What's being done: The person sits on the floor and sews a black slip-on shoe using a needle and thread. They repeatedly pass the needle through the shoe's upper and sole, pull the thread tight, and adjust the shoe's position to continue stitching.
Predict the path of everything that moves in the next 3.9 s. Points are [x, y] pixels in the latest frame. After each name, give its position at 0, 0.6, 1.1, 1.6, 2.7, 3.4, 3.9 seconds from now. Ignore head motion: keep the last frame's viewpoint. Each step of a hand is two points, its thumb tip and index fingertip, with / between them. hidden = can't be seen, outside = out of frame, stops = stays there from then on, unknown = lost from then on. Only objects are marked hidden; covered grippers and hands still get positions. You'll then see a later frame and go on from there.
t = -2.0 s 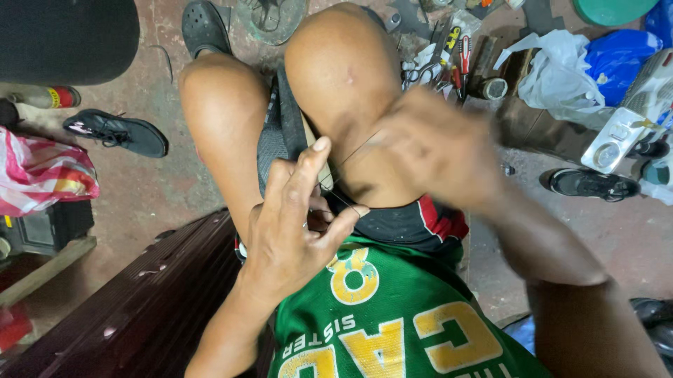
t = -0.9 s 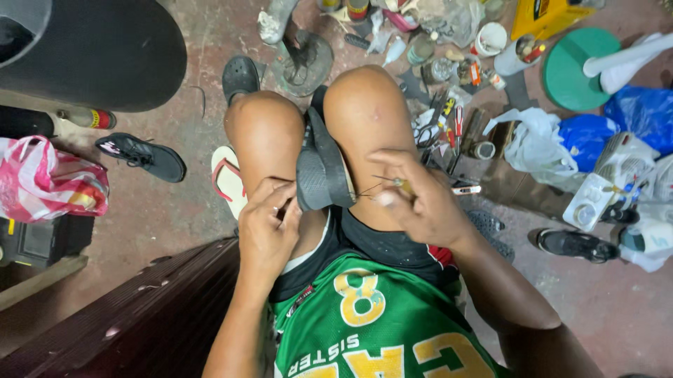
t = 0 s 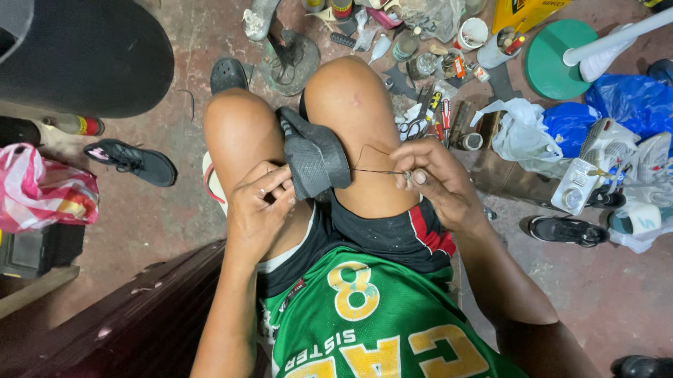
black sneaker with gray stripes: [313, 153] [319, 119] [327, 121] [314, 115] [324, 121] [320, 123] [315, 120]
yellow-handled stitching awl: [405, 174] [411, 134] [417, 135] [422, 129] [415, 136] [407, 135] [408, 134]
black sewing thread: [366, 150] hidden hidden [412, 111] hidden hidden hidden
left hand: [293, 196]/[294, 166] [336, 161]/[334, 145] [278, 140]/[288, 142] [301, 143]/[291, 137] [313, 163]/[314, 157] [295, 167]/[304, 161] [323, 191]/[313, 155]
right hand: [413, 177]/[397, 155] [364, 158]/[383, 102] [374, 159]/[394, 108] [381, 152]/[403, 97] [373, 160]/[394, 106] [366, 162]/[386, 109] [367, 159]/[389, 106]

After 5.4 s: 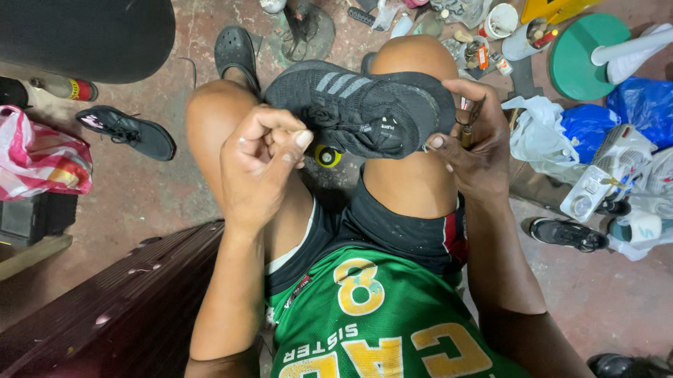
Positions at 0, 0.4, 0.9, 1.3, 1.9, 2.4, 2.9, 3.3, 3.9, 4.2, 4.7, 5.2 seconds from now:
black sneaker with gray stripes: [360, 107] [354, 109] [348, 114] [327, 124] [324, 127] [312, 133] [306, 128] [312, 128] [324, 142] [324, 142] [326, 139] outside
yellow-handled stitching awl: [467, 131] [457, 131] [444, 137] [402, 146] [398, 150] [401, 172] [367, 154] [375, 151] [407, 158] [396, 157] [403, 149] [414, 85]
black sewing thread: [342, 128] [340, 131] [337, 134] [257, 150] [278, 141] [266, 141] [260, 144] [260, 140] [287, 156] [286, 159] [263, 156] [484, 127]
left hand: [309, 135]/[302, 129] [374, 143]/[373, 128] [326, 138]/[313, 138] [195, 157]/[176, 187] [305, 163]/[290, 157] [295, 169]/[268, 186] [269, 165]/[254, 191] [282, 175]/[278, 154] [303, 183]/[275, 194] [300, 189]/[268, 197] [322, 187]/[299, 173] [328, 75]/[301, 57]
right hand: [426, 138]/[452, 85] [415, 143]/[442, 89] [394, 153]/[421, 98] [354, 166]/[370, 109] [346, 172]/[361, 111] [375, 209]/[379, 117] [322, 176]/[333, 121] [327, 177]/[345, 112] [426, 143]/[409, 158] [400, 135]/[397, 152] [413, 122]/[404, 139] [448, 29]/[397, 34]

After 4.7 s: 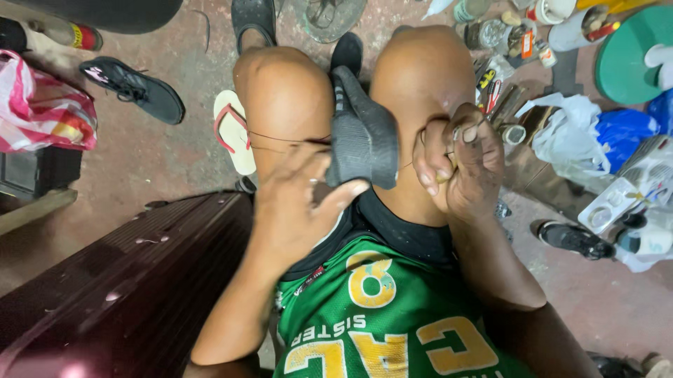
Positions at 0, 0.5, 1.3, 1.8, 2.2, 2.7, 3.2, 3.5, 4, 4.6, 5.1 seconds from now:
black sneaker with gray stripes: [361, 131] outside outside outside outside outside outside [423, 9] [440, 22] [427, 21] [419, 21]
yellow-handled stitching awl: [452, 158] [476, 85] [364, 98] [387, 89] [396, 94] [398, 103] [405, 108] hidden hidden hidden hidden
black sewing thread: [289, 142] [544, 140] stops
left hand: [357, 190]/[333, 172] [400, 79]/[370, 53] outside outside outside [410, 2]/[386, 11] [433, 77]/[395, 66] [441, 91]/[405, 74] [438, 117]/[414, 79] [405, 124]/[402, 93] [414, 100]/[416, 76]
right hand: [470, 130]/[455, 145] [534, 24]/[468, 21] [420, 15]/[330, 11] [467, 14]/outside [481, 15]/outside [473, 26]/[407, 4] [480, 34]/[420, 24] [485, 45]/[419, 27] [498, 64]/[442, 12] [494, 51]/[431, 33] [480, 44]/[424, 55]

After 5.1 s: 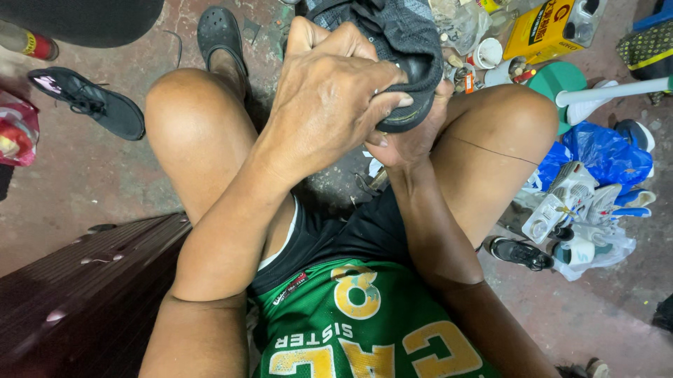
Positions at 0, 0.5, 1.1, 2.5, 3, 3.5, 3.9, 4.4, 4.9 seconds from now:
black sneaker with gray stripes: [391, 50] [393, 42] [356, 20] [370, 40] [362, 30] [398, 62] [362, 107] [346, 110] [343, 108]
yellow-handled stitching awl: hidden hidden [400, 98] [420, 141] [425, 142] [468, 182] [443, 210] [422, 200] [423, 200]
left hand: [398, 104]/[400, 83] [394, 113]/[390, 82] [353, 56]/[359, 24] [339, 67]/[355, 27] [345, 74]/[355, 30] [395, 135]/[389, 92] [385, 193]/[370, 153] [374, 194]/[355, 152] [375, 190]/[358, 162]
right hand: [441, 72]/[398, 76] [448, 66]/[388, 58] [451, 51]/[383, 37] [391, 117]/[387, 85] [395, 114]/[389, 84] [446, 158]/[434, 136] [425, 200]/[414, 183] [402, 188]/[395, 178] [406, 191]/[397, 177]

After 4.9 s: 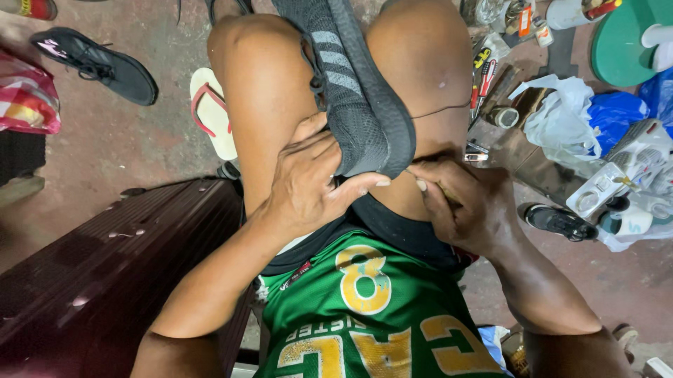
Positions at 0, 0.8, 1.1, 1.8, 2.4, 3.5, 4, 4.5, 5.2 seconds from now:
black sneaker with gray stripes: [349, 82] [347, 79] [351, 86] [361, 79] [364, 81] [358, 92] [357, 105] [357, 104] [364, 105]
yellow-handled stitching awl: [446, 192] [425, 169] [445, 174] [471, 164] [482, 165] [464, 177] [455, 181] [437, 181] [454, 178]
black sewing thread: [440, 110] [440, 110] [440, 110] [351, 137] [477, 106] [445, 109] [444, 105] [442, 113] [445, 112]
left hand: [387, 183]/[367, 149] [383, 171]/[364, 130] [390, 180]/[367, 138] [333, 141]/[331, 129] [372, 174]/[363, 174] [361, 167]/[355, 173] [376, 170]/[369, 168] [351, 175]/[345, 172] [374, 170]/[348, 169]
right hand: [426, 179]/[416, 164] [398, 157]/[407, 161] [411, 162]/[417, 160] [475, 159]/[466, 154] [454, 159]/[454, 157] [437, 174]/[438, 166] [425, 173]/[434, 166] [426, 191]/[437, 171] [418, 184]/[466, 178]

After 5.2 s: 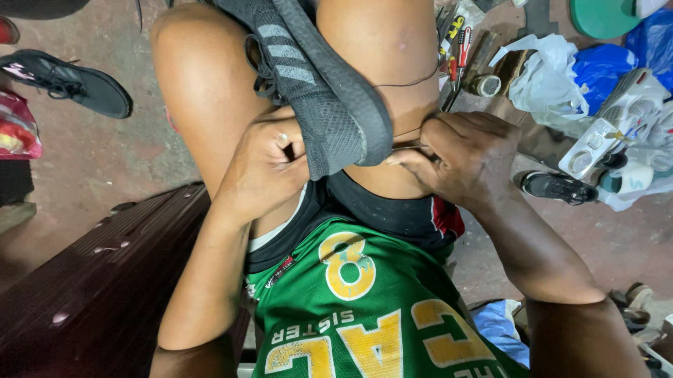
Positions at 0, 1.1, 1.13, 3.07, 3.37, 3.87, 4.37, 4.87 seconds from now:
black sneaker with gray stripes: [310, 84] [299, 92] [299, 92] [289, 73] [322, 64] [300, 78] [293, 72] [291, 78]
yellow-handled stitching awl: [419, 150] [427, 169] [427, 170] hidden [366, 196] [400, 148] [399, 147] [385, 154]
black sewing thread: [408, 84] [399, 139] [400, 139] [383, 125] [414, 117] [425, 102] [248, 141] [251, 139]
left hand: [332, 151]/[306, 153] [382, 184]/[386, 170] [382, 184]/[383, 170] [374, 204]/[334, 113] [359, 207]/[320, 145] [298, 149]/[286, 137] [202, 155]/[183, 193] [232, 155]/[222, 134]
right hand: [383, 161]/[432, 148] [401, 177]/[449, 176] [400, 177]/[449, 176] [475, 143]/[470, 110] [392, 180]/[375, 143] [344, 176]/[356, 101] [341, 171]/[350, 100] [334, 175]/[341, 106]

